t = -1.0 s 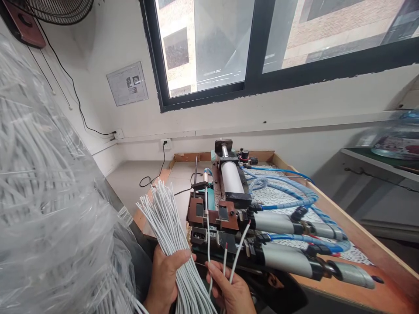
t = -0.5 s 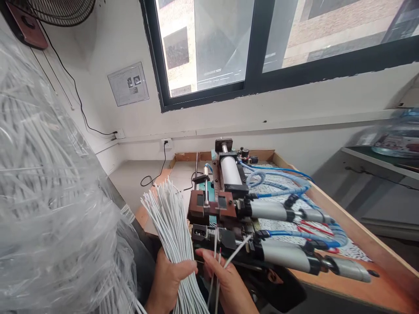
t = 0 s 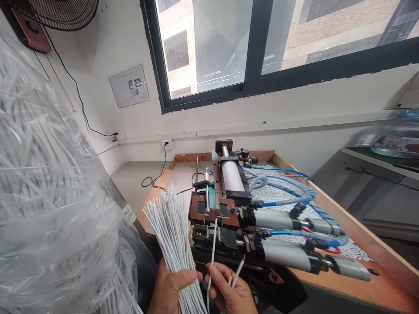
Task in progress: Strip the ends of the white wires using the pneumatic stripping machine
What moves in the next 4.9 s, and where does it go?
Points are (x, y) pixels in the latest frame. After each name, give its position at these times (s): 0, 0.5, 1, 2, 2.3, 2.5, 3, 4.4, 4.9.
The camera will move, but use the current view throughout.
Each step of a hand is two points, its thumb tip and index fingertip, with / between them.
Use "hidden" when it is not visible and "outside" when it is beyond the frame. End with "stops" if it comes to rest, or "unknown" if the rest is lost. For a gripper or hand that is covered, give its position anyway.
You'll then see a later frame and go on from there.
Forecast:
small bunch of white wires: (226, 277) (223, 263) (223, 269) (219, 260) (229, 267) (234, 269) (228, 253) (217, 256) (235, 288)
left hand: (195, 273)/(192, 263) (190, 265)/(186, 262) (200, 276)/(194, 263) (202, 272)/(197, 265) (197, 271)/(190, 258) (190, 268)/(188, 260) (189, 258)/(185, 252) (203, 283)/(203, 259) (189, 270)/(186, 266)
right hand: (210, 264)/(206, 272) (210, 250)/(208, 265) (206, 263)/(205, 270) (202, 259)/(198, 266) (209, 263)/(207, 273) (213, 263)/(212, 270) (212, 241)/(212, 253) (201, 253)/(199, 262) (211, 276)/(208, 276)

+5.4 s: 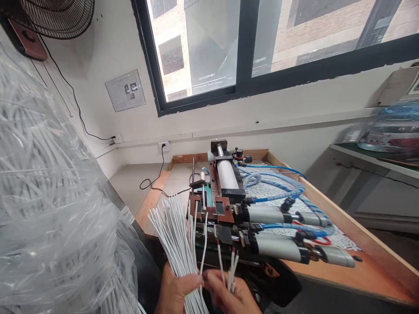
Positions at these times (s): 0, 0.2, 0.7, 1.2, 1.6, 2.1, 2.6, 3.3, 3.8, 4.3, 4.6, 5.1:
large bundle of white wires: (181, 256) (182, 259) (175, 254) (175, 254) (177, 251) (176, 251) (178, 253) (178, 256) stops
small bunch of white wires: hidden hidden hidden hidden (207, 251) (207, 248) (223, 258) (218, 259) (227, 260) (225, 270) (237, 272) (230, 259)
left hand: (198, 276)/(195, 265) (202, 279)/(201, 261) (193, 267)/(190, 262) (193, 266)/(188, 260) (195, 265)/(192, 257) (193, 262)/(187, 258) (198, 269)/(196, 261) (198, 273)/(197, 265) (195, 269)/(192, 261) (198, 275)/(195, 262) (191, 265)/(187, 262) (194, 266)/(190, 261)

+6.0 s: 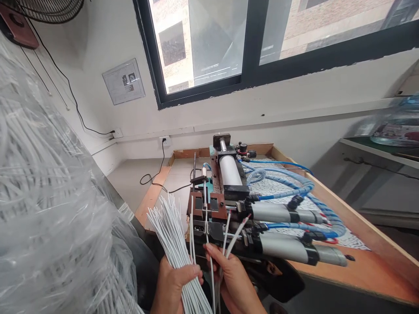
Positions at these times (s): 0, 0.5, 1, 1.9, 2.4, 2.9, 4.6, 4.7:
small bunch of white wires: (225, 251) (236, 270) (218, 260) (219, 255) (232, 250) (227, 257) stops
left hand: (198, 266)/(193, 258) (195, 267)/(191, 261) (200, 274)/(200, 262) (197, 264)/(193, 255) (193, 260)/(188, 255) (196, 267)/(194, 261) (196, 269)/(192, 264) (195, 270)/(190, 265)
right hand: (207, 243)/(208, 257) (211, 263)/(211, 277) (198, 261)/(196, 267) (200, 250)/(197, 259) (208, 241)/(207, 254) (205, 251)/(203, 262) (208, 256)/(203, 261) (208, 252)/(203, 260)

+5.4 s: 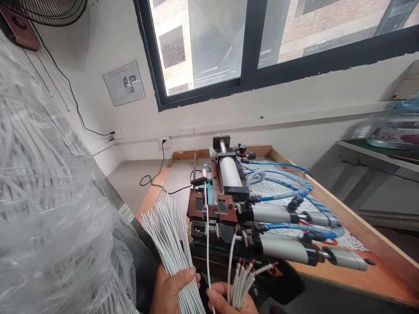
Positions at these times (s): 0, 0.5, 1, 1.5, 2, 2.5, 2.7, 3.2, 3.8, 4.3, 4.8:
large bundle of white wires: (175, 256) (172, 256) (175, 255) (172, 251) (176, 249) (171, 245) (174, 247) (175, 254) stops
small bunch of white wires: hidden hidden hidden (211, 250) (210, 249) (221, 246) (220, 247) (229, 258) (235, 266) (221, 257) (231, 254)
left hand: (191, 268)/(187, 264) (192, 268)/(187, 263) (196, 270)/(191, 264) (194, 263)/(190, 259) (201, 265)/(197, 259) (191, 252)/(185, 249) (194, 258)/(188, 255) (196, 269)/(191, 263) (193, 270)/(189, 263) (197, 274)/(192, 270) (194, 270)/(190, 265)

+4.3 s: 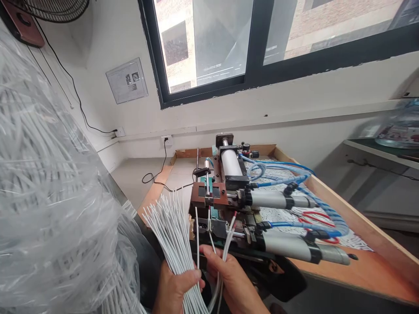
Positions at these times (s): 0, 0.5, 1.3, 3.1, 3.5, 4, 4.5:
small bunch of white wires: (223, 253) (233, 250) (235, 254) (217, 272) hidden hidden hidden
small bunch of white wires: hidden hidden hidden hidden (210, 248) (214, 251) (224, 257)
left hand: (199, 269)/(194, 265) (196, 265)/(192, 260) (198, 261)/(193, 258) (199, 271)/(194, 263) (202, 268)/(197, 259) (195, 261)/(189, 256) (197, 264)/(193, 259)
right hand: (206, 248)/(203, 256) (211, 244)/(210, 255) (211, 248)/(210, 263) (213, 296)/(216, 279) (207, 253)/(201, 260) (214, 245)/(209, 251) (211, 254)/(209, 265)

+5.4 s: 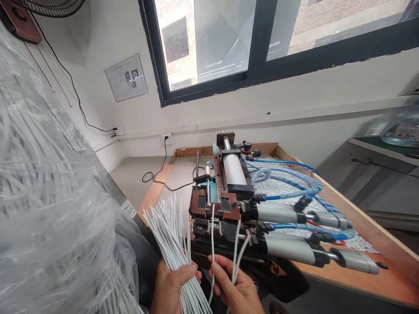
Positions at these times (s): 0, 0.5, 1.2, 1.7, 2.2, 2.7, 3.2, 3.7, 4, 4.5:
large bundle of white wires: (175, 253) (170, 254) (178, 248) (175, 240) (177, 241) (175, 243) (177, 247) (173, 247) (174, 249) (172, 251)
small bunch of white wires: hidden hidden (198, 253) (212, 244) (212, 240) (228, 259) (220, 257) (236, 263) (222, 253) (235, 275)
left hand: (195, 264)/(192, 259) (190, 259)/(186, 259) (197, 257)/(193, 249) (193, 246)/(189, 241) (198, 248)/(195, 243) (197, 255)/(193, 250) (200, 260)/(193, 254) (193, 252)/(188, 250) (196, 256)/(192, 251) (192, 257)/(186, 252)
right hand: (210, 263)/(206, 261) (212, 265)/(207, 266) (202, 273)/(192, 269) (213, 248)/(212, 263) (205, 246)/(199, 246) (213, 248)/(213, 257) (201, 249)/(200, 255) (212, 252)/(208, 256) (205, 244)/(201, 248) (213, 264)/(211, 274)

